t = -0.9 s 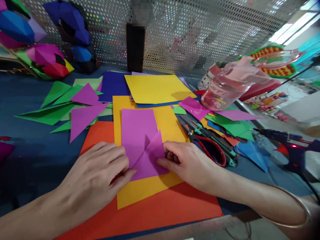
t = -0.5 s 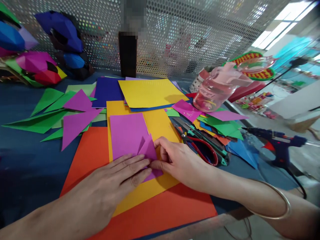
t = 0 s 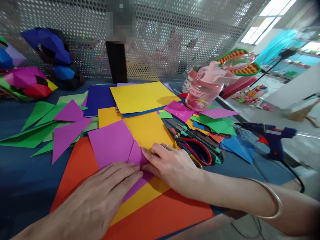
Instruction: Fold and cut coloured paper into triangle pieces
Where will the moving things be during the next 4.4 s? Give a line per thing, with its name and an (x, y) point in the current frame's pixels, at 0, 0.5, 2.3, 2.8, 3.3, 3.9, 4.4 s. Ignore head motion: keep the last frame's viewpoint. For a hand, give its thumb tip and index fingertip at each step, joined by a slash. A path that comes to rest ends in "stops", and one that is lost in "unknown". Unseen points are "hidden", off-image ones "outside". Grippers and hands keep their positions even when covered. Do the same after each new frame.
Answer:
purple folded paper sheet: (120, 155) (120, 158) (116, 166) (119, 170) stops
bunch of red and yellow scissors: (189, 146) (189, 146) (189, 146) (189, 146) (217, 132) (217, 131) hidden
black and green utility knife: (200, 139) (200, 139) (200, 139) (200, 139) (200, 139) (196, 139) (214, 133)
left hand: (108, 193)/(142, 176) (128, 183)/(142, 160) unknown
right hand: (145, 163)/(144, 153) (152, 171)/(149, 170) (148, 216)/(136, 197) (195, 152)/(191, 146) (222, 137)/(216, 126) (195, 143)/(191, 129) (212, 145)/(208, 125)

